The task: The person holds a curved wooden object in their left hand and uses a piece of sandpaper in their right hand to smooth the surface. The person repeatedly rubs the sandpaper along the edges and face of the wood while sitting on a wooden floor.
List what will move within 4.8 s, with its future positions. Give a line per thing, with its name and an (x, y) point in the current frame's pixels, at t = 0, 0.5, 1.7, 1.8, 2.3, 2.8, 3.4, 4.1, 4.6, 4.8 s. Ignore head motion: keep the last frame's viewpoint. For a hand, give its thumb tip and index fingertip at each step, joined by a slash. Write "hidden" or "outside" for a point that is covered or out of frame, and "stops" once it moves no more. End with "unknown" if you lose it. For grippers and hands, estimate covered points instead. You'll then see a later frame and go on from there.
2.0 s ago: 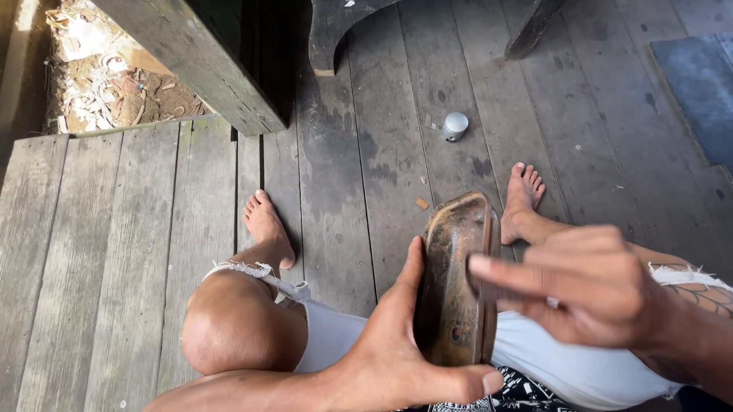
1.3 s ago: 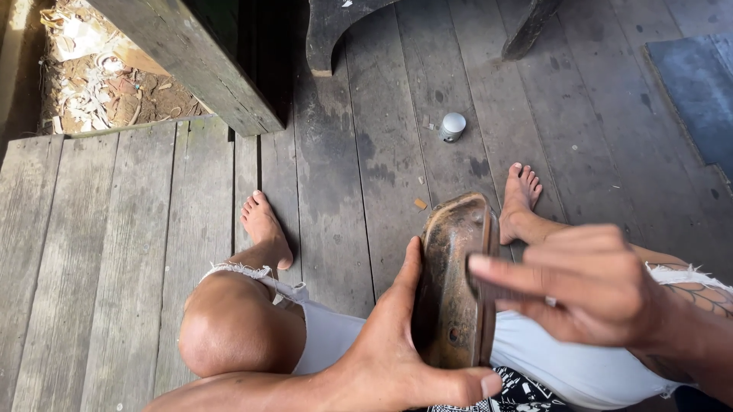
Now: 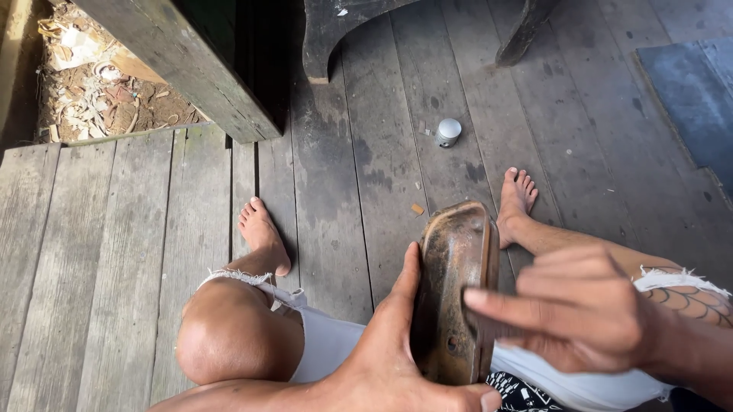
folded dark sandpaper: (487, 324) (485, 333) (485, 332) (490, 272) (490, 277) (482, 291) (488, 301) (486, 286) stops
left hand: (482, 404)/(413, 245) (481, 398)/(416, 247) (478, 393)/(415, 250) (475, 382)/(426, 252) (469, 374)/(437, 259) (474, 381)/(422, 262) (475, 396)/(419, 261) (472, 390)/(420, 264) stops
right hand: (489, 330)/(468, 300) (493, 345)/(470, 308) (493, 346)/(469, 306) (497, 292)/(478, 250) (492, 294)/(474, 248) (491, 306)/(474, 261) (496, 314)/(476, 274) (494, 305)/(473, 260) (497, 304)/(480, 258) (501, 302)/(480, 259)

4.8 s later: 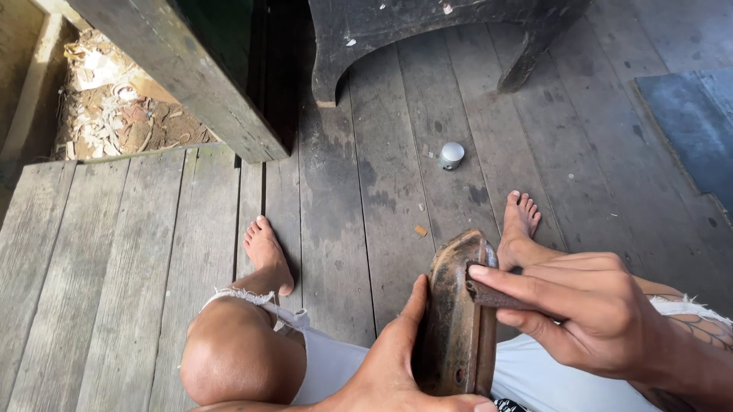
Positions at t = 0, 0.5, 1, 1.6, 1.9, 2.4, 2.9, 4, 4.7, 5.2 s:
folded dark sandpaper: (493, 296) (494, 306) (483, 319) (492, 304) (493, 319) (493, 354) (493, 370) (498, 300) (496, 317) (492, 326)
left hand: (473, 409)/(430, 278) (480, 408)/(424, 275) (475, 395)/(424, 269) (484, 400)/(433, 271) (483, 402)/(427, 270) outside/(424, 262) outside/(422, 262) (484, 409)/(421, 265) (486, 411)/(421, 267) outside/(421, 263)
right hand: (505, 318)/(484, 274) (500, 323)/(484, 275) (491, 331)/(470, 296) (504, 321)/(482, 277) (502, 333)/(482, 294) (505, 369)/(479, 328) (503, 384)/(481, 345) (508, 319)/(489, 276) (504, 333)/(484, 293) (502, 338)/(477, 302)

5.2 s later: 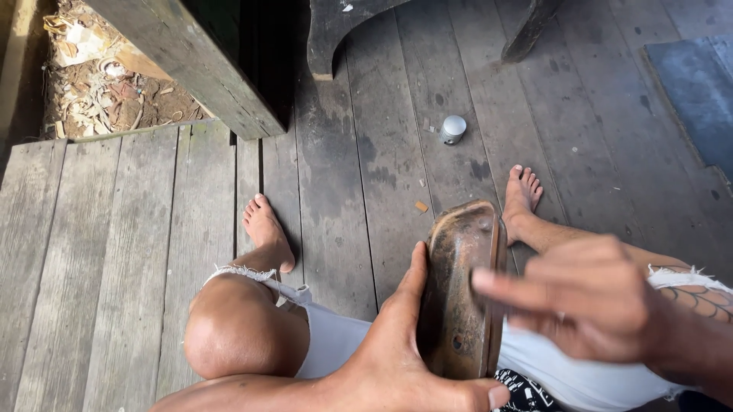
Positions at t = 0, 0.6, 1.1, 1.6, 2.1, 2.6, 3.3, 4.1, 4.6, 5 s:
folded dark sandpaper: (495, 304) (495, 313) (499, 299) (494, 293) (491, 289) (487, 324) (489, 310) (488, 346) (488, 332) (486, 328)
right hand: (505, 316)/(479, 280) (507, 326)/(480, 290) (508, 314)/(486, 276) (504, 311)/(483, 271) (500, 306)/(478, 263) (498, 340)/(470, 299) (502, 329)/(476, 287) (499, 364)/(473, 319) (499, 341)/(473, 308) (500, 344)/(472, 306)

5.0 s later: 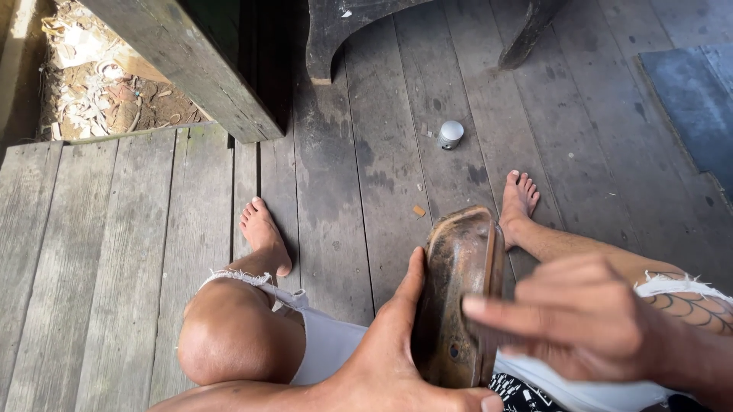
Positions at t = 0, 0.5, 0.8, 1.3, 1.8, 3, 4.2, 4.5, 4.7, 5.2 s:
folded dark sandpaper: (486, 331) (487, 338) (492, 306) (493, 285) (492, 294) (488, 328) (489, 321) (485, 295) (490, 286) (485, 308)
left hand: (481, 408)/(420, 248) (481, 404)/(422, 251) (482, 393)/(421, 256) stops
right hand: (499, 346)/(471, 308) (498, 354)/(472, 311) (500, 310)/(478, 279) (501, 308)/(483, 261) (500, 318)/(477, 269) (498, 348)/(471, 300) (498, 329)/(473, 292) (490, 315)/(471, 272) (497, 306)/(478, 261) (501, 325)/(471, 280)

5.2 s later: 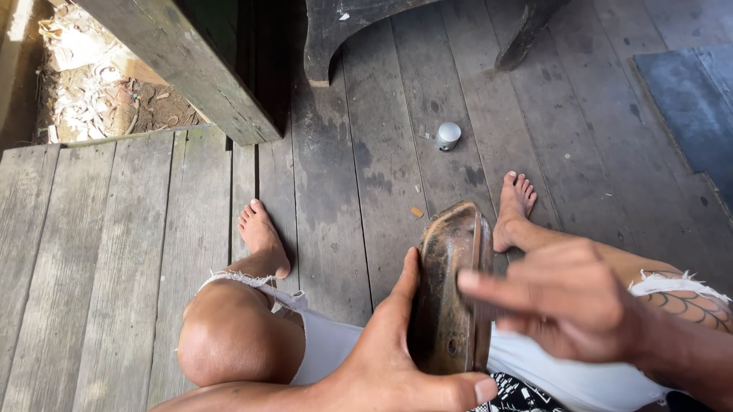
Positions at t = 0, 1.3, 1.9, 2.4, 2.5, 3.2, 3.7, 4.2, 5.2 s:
folded dark sandpaper: (481, 307) (484, 301) (479, 343) (484, 301) (483, 350) (485, 332) (484, 337) (490, 308) (486, 309)
left hand: (477, 386)/(413, 253) (476, 391)/(418, 252) (478, 398)/(418, 254) (480, 394)/(416, 256) (481, 400)/(415, 253) stops
right hand: (497, 324)/(467, 280) (493, 330)/(466, 288) (497, 360)/(461, 320) (498, 318)/(470, 280) (498, 345)/(464, 303) (498, 350)/(470, 305) (503, 353)/(469, 314) (502, 324)/(474, 283) (499, 321)/(471, 285)

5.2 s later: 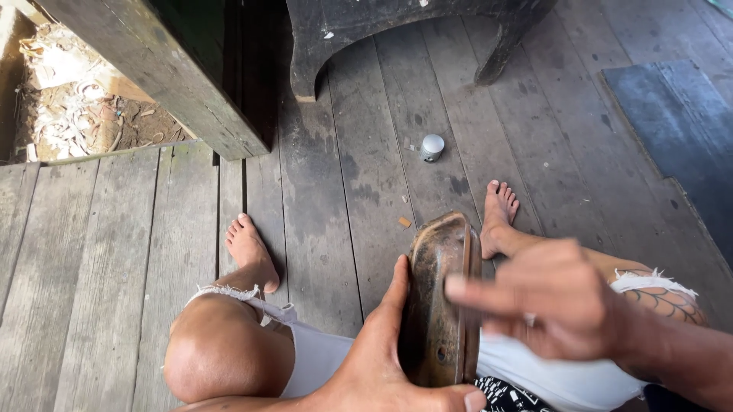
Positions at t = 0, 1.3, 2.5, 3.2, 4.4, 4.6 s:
folded dark sandpaper: (468, 310) (473, 286) (468, 315) (465, 326) (466, 319) (466, 331)
right hand: (482, 321)/(454, 287) (481, 305)/(462, 266) (479, 330)/(450, 291) (481, 347)/(447, 305) (478, 326)/(453, 295) (482, 350)/(450, 307)

